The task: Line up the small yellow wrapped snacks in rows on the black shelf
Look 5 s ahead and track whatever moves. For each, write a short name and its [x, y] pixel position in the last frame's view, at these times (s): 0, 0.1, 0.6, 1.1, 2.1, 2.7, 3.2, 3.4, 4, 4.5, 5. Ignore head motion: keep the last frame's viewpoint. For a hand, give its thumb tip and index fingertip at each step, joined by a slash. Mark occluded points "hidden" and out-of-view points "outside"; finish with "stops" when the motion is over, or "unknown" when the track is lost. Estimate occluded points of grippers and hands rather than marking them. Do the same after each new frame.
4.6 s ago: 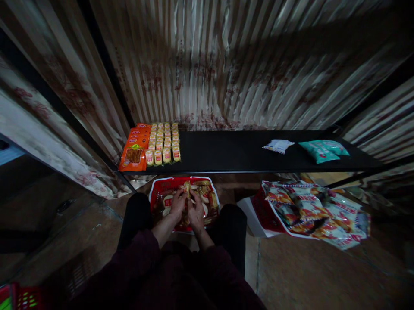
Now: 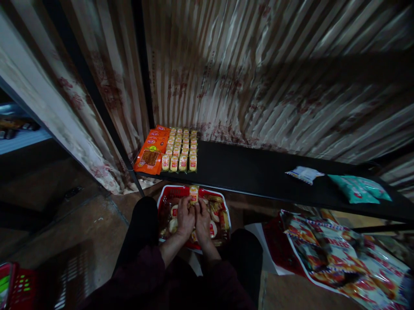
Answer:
small yellow wrapped snack: [193, 195] [194, 192] [195, 177] [194, 170] [193, 169] stops
left hand: [192, 208]/[194, 200] [191, 206]/[194, 198] [192, 191]/[195, 182] [193, 179]/[194, 173] stops
right hand: [198, 203]/[195, 197] [197, 200]/[195, 195] [196, 185]/[197, 180] [196, 177]/[195, 173] [195, 175]/[195, 169] stops

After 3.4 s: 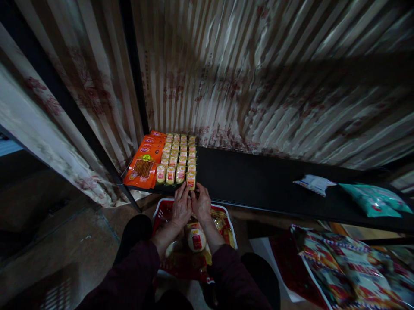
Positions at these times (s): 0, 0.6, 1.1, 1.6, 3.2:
left hand: [188, 197]/[190, 186] [187, 199]/[190, 187] [190, 195]/[193, 185] [189, 196]/[192, 184] [180, 255]/[182, 238]
right hand: [194, 192]/[195, 184] [195, 191]/[196, 183] [195, 187]/[196, 179] [194, 189]/[195, 181] [186, 251]/[182, 236]

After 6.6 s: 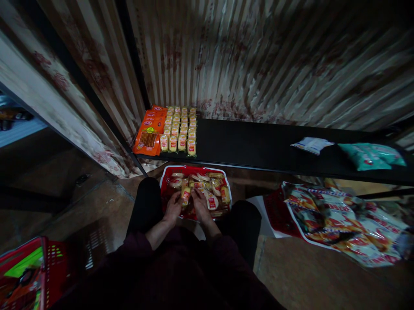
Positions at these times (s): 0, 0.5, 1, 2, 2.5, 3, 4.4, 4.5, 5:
small yellow wrapped snack: [186, 195] [191, 195] [195, 188] [201, 186] [205, 184] [205, 181] [202, 181] stops
left hand: [183, 198]/[183, 192] [188, 193]/[190, 189] [190, 184]/[190, 182] [203, 172]/[202, 172] [205, 175]/[204, 175] [204, 179]/[202, 177] [200, 181]/[198, 179] stops
right hand: [192, 190]/[191, 189] [199, 189]/[197, 189] [202, 190]/[203, 190] [208, 189]/[201, 189] [209, 187]/[208, 186] [208, 188]/[208, 183] [205, 189]/[204, 183] stops

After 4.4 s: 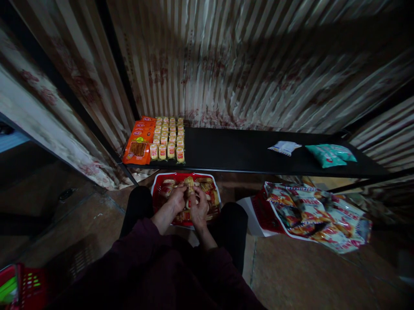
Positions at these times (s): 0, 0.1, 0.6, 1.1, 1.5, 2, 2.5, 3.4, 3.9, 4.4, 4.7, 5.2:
small yellow wrapped snack: [190, 186] [190, 186] [189, 187] [189, 188] [188, 188] [183, 183] [174, 167] [169, 155] stops
left hand: [189, 187]/[187, 185] [189, 187]/[187, 185] [188, 188]/[188, 185] [189, 187]/[188, 185] [187, 191]/[185, 186] [179, 187]/[180, 181] [171, 175]/[174, 167] [168, 163]/[170, 153] [169, 164]/[171, 154] [170, 165]/[173, 157] stops
right hand: [193, 193]/[192, 188] [193, 193]/[192, 188] [192, 194]/[191, 188] [193, 194]/[193, 188] [193, 196]/[190, 189] [184, 188]/[185, 183] [175, 172]/[177, 167] [175, 165]/[173, 156] [173, 165]/[173, 156] [175, 167]/[172, 158] [179, 166]/[176, 157] [181, 161]/[181, 153]

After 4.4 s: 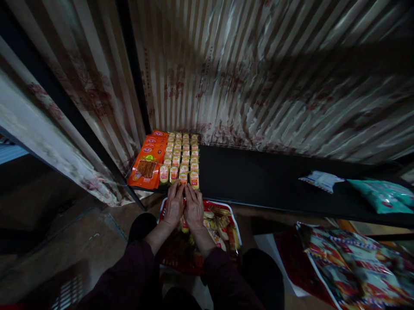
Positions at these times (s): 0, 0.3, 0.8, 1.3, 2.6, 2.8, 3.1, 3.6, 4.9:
left hand: [181, 194]/[185, 185] [182, 195]/[186, 185] [183, 193]/[188, 185] [183, 191]/[188, 183] [185, 191]/[188, 184] [184, 190]/[187, 182] [183, 188]/[187, 180] [184, 186]/[187, 178] [185, 195]/[186, 185]
right hand: [187, 197]/[184, 185] [192, 196]/[189, 185] [194, 190]/[194, 179] [194, 187]/[194, 176] [193, 190]/[194, 179] [193, 191]/[194, 179] [193, 190]/[194, 178] [193, 189]/[193, 177] [192, 195]/[193, 183]

